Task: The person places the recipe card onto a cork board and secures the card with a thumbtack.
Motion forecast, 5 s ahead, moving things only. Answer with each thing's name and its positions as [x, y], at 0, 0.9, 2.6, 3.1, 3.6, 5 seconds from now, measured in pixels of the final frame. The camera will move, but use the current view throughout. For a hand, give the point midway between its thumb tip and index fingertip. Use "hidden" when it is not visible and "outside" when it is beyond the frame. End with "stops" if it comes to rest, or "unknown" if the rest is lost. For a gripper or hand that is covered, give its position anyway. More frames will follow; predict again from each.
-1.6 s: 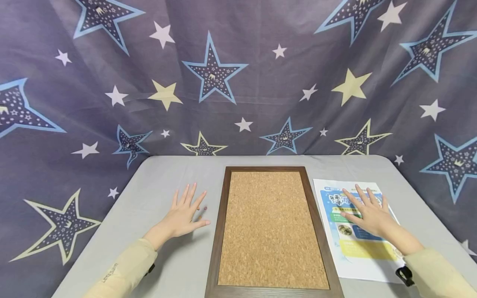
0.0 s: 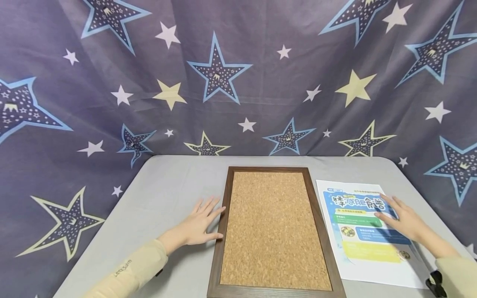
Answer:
colorful printed recipe card: [364, 228] [364, 228] [372, 221] hidden hidden [281, 216]
right hand: [372, 203] [384, 217] [397, 213] unknown

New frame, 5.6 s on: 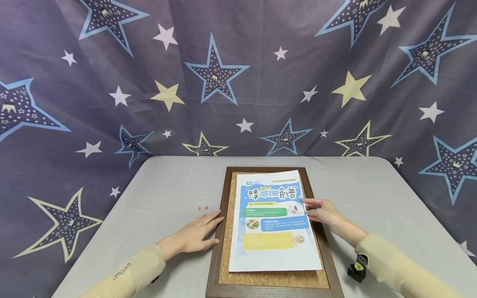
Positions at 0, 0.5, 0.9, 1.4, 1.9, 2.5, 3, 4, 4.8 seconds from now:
right hand: [298, 205] [296, 207] [296, 208] [296, 209] [296, 210] [297, 211] [298, 211] [296, 223] [295, 229]

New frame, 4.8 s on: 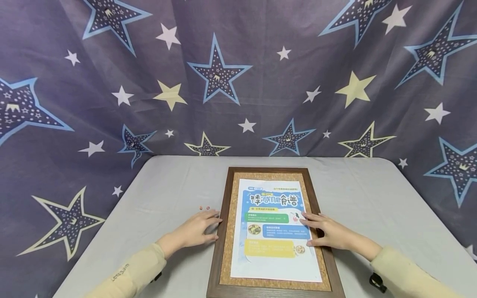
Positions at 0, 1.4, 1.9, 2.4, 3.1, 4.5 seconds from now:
left hand: [216, 227] [200, 220] [200, 219] [200, 217] [200, 215] [218, 200]

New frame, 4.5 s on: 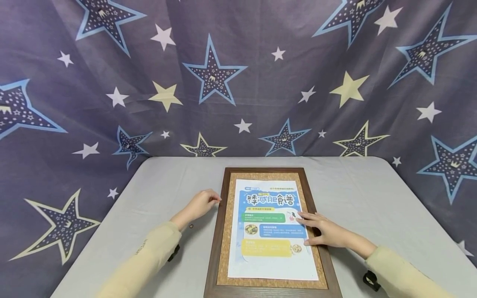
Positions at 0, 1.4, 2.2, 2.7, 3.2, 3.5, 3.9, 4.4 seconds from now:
orange-pink thumbtack: [221, 201] [272, 184] [292, 186] stops
left hand: [215, 201] [266, 184] [287, 186] [289, 185] stops

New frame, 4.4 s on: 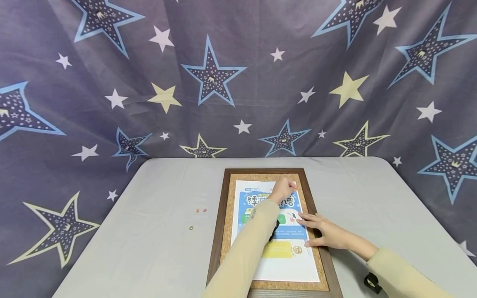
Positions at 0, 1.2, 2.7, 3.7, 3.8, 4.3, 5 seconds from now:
left hand: [291, 188] [288, 188] [281, 188] [247, 188] [243, 189] [224, 192] [202, 200]

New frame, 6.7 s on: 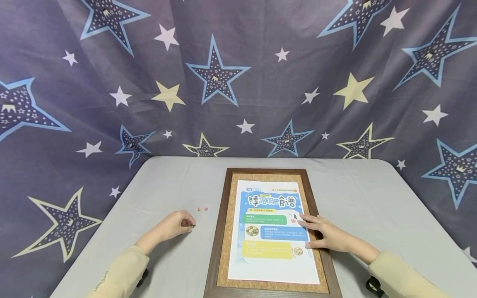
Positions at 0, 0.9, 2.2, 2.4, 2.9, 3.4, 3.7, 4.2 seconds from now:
dark gold thumbtack: [192, 226] [194, 226] [206, 208] [213, 204] [225, 197] [232, 193] [237, 191] [239, 188]
left hand: [189, 227] [190, 226] [202, 206] [208, 203] [220, 195] [228, 191] [232, 189] [235, 187]

